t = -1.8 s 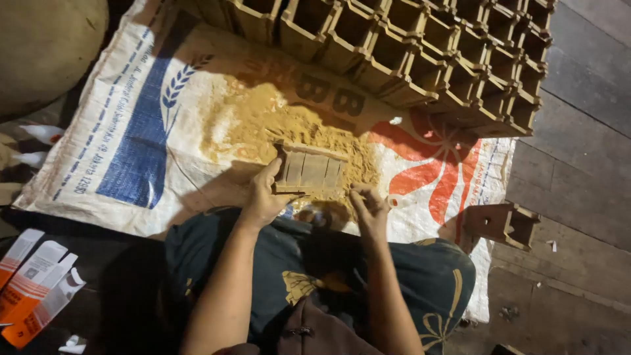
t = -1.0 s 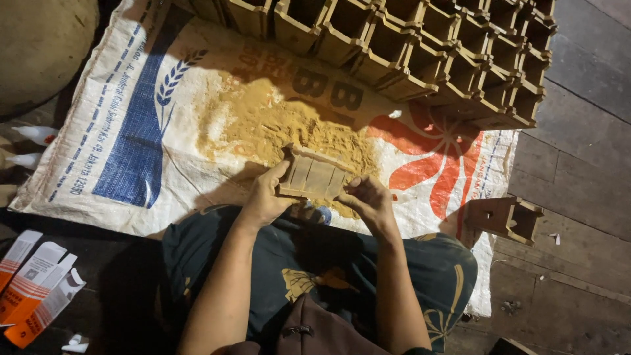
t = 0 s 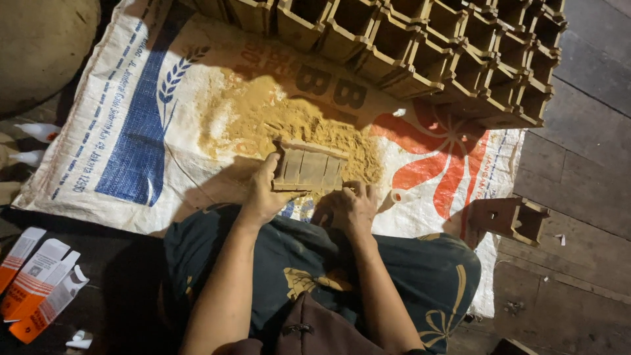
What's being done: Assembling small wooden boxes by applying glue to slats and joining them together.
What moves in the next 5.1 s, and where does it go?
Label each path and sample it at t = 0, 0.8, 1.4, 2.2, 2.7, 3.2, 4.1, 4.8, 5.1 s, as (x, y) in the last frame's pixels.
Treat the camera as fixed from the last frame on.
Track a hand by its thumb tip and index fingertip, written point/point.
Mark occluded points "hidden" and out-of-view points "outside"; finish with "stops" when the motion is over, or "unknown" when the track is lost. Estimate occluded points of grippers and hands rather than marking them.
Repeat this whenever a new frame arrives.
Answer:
left hand: (309, 192)/(292, 160) (309, 194)/(297, 162) (316, 198)/(304, 164) (299, 189)/(282, 157) (302, 196)/(290, 165) (303, 196)/(291, 162) (303, 192)/(286, 159) (302, 184)/(292, 155) (297, 184)/(285, 158)
right hand: (337, 199)/(339, 197) (334, 193)/(351, 186) (323, 193)/(345, 181) (343, 184)/(346, 183) (322, 198)/(347, 185) (323, 197)/(351, 179) (374, 182)/(362, 190) (309, 205)/(305, 187) (342, 205)/(346, 199)

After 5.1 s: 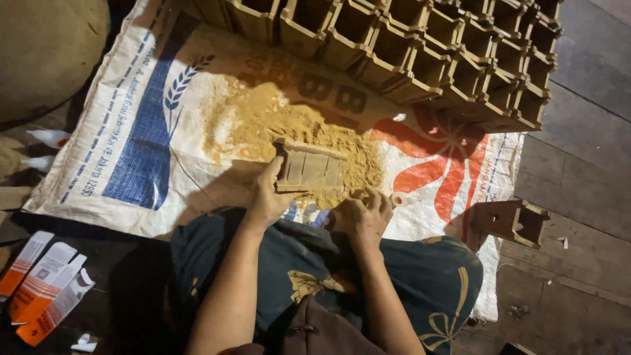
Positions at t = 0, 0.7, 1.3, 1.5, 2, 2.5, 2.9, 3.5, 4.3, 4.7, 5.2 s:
small slatted wooden box: (311, 169) (320, 180) (321, 180) (321, 179) (318, 174) (318, 178) (321, 179) (307, 165) (320, 178) (321, 178) (310, 165)
left hand: (300, 187)/(288, 162) (307, 201)/(296, 170) (313, 199)/(300, 166) (308, 201)/(296, 169) (306, 197)/(291, 165) (315, 197)/(301, 163) (309, 200)/(298, 168) (302, 188)/(280, 155) (309, 199)/(298, 167) (310, 201)/(299, 166) (310, 189)/(291, 151)
right hand: (344, 208)/(348, 201) (334, 207)/(347, 195) (345, 195)/(355, 187) (344, 192)/(356, 187) (347, 195)/(355, 193) (334, 201)/(348, 191) (332, 200)/(355, 181) (324, 205)/(326, 198) (326, 199)/(348, 189) (327, 193)/(350, 185) (389, 194)/(403, 196)

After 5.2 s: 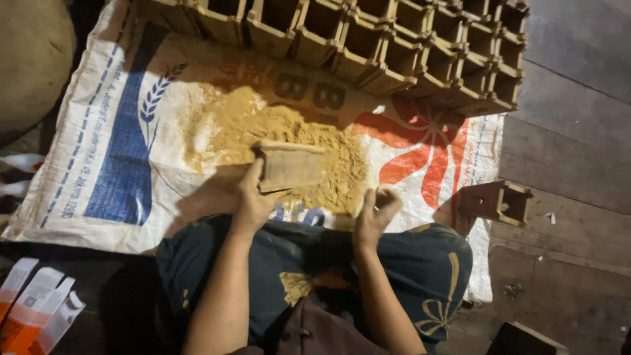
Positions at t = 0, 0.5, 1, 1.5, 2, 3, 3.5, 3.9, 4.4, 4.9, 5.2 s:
small white glue bottle: (383, 198) (390, 195) (333, 199) (285, 207) (270, 208) (267, 207) (267, 207) (269, 207) (278, 206) (284, 203) (288, 202)
left hand: (294, 191)/(271, 154) (284, 189)/(252, 157) (278, 190)/(254, 160) (272, 190)/(251, 158) (268, 187)/(257, 157) (263, 182)/(257, 154) (257, 183)/(256, 154) (258, 189)/(256, 155) (262, 191)/(257, 156) (270, 188)/(255, 156) (273, 185)/(255, 156)
right hand: (373, 189)/(387, 190) (382, 190)/(387, 195) (323, 204)/(338, 194) (287, 210)/(290, 200) (280, 210)/(277, 201) (280, 209)/(276, 201) (279, 210)/(274, 203) (283, 211)/(278, 202) (284, 208)/(283, 200) (289, 204)/(290, 196) (294, 202)/(295, 195)

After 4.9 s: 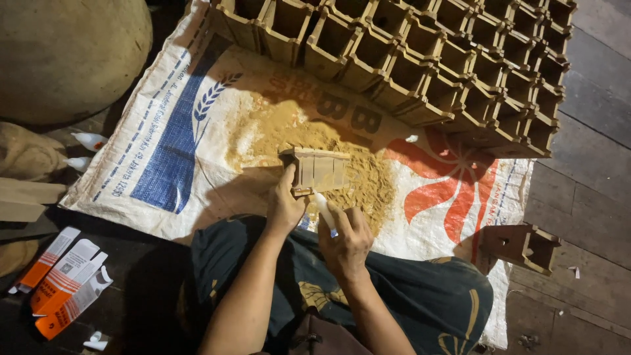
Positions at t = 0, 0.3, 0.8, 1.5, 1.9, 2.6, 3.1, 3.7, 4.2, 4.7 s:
small slatted wooden box: (318, 171) (317, 172) (318, 173) (318, 173) (319, 172) (319, 173) (318, 174) (319, 175) (312, 171) (276, 163)
small white glue bottle: (324, 210) (328, 211) (335, 208) (344, 208) (350, 207) (357, 206) (332, 211) (320, 216) (351, 206) (430, 209)
left hand: (304, 196)/(294, 163) (306, 193)/(293, 164) (313, 195)/(292, 166) (317, 194)/(296, 164) (318, 193)/(296, 164) (317, 197)/(293, 166) (305, 196)/(296, 167) (298, 198)/(299, 170) (305, 193)/(289, 163) (253, 158)/(256, 157)
right hand: (324, 213)/(328, 205) (330, 212)/(333, 205) (334, 212)/(338, 205) (342, 212)/(348, 204) (348, 211)/(353, 204) (354, 212)/(361, 206) (333, 216)/(336, 212) (320, 217)/(322, 211) (349, 212)/(357, 208) (422, 205)/(434, 208)

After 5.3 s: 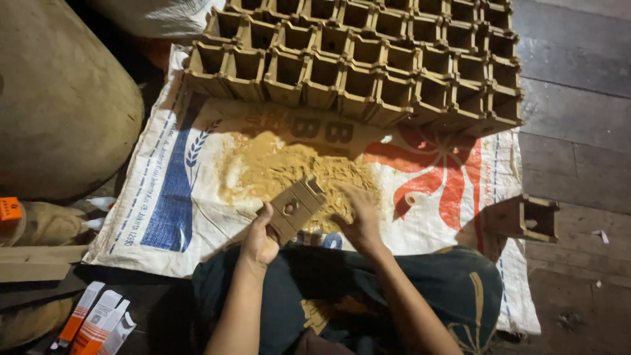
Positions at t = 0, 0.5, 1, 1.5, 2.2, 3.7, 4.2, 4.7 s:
small slatted wooden box: (293, 209) (299, 191) (262, 191) (295, 202) (308, 208) (307, 209) (309, 206) (302, 208)
left hand: (269, 199)/(279, 197) (311, 235)/(299, 219) (255, 191)/(256, 200) (296, 211)/(286, 203) (295, 228)/(288, 224) (297, 232)/(290, 223) (312, 224)/(302, 213) (295, 223)/(287, 216)
right hand: (327, 216)/(334, 182) (315, 202)/(319, 192) (322, 171)/(320, 156) (346, 193)/(348, 189) (332, 203)/(341, 190) (335, 198)/(340, 189) (324, 204)/(339, 193) (342, 187)/(343, 178)

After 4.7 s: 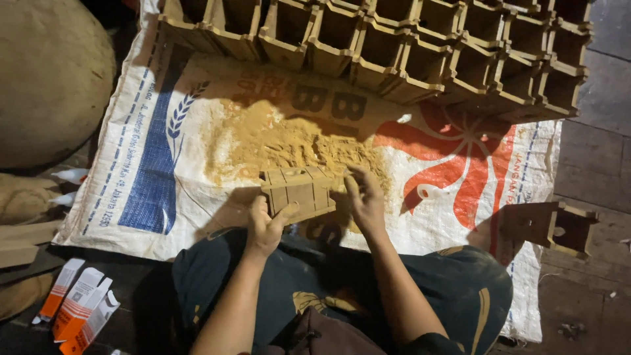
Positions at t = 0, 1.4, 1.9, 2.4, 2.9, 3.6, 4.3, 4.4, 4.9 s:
small slatted wooden box: (299, 194) (278, 185) (294, 190) (301, 194) (305, 194) (305, 194) (300, 189) (299, 190) (296, 192)
left hand: (290, 211)/(282, 202) (282, 195)/(270, 183) (300, 204)/(287, 193) (301, 214)/(288, 205) (312, 216)/(297, 199) (311, 211)/(298, 202) (300, 203)/(290, 196) (297, 202)/(289, 199) (308, 212)/(294, 192)
right hand: (346, 177)/(349, 166) (349, 183)/(351, 172) (347, 173)/(348, 174) (330, 185)/(339, 171) (323, 189)/(334, 180) (323, 187)/(336, 178) (343, 194)/(343, 192) (334, 196)/(340, 195) (296, 189)/(303, 181)

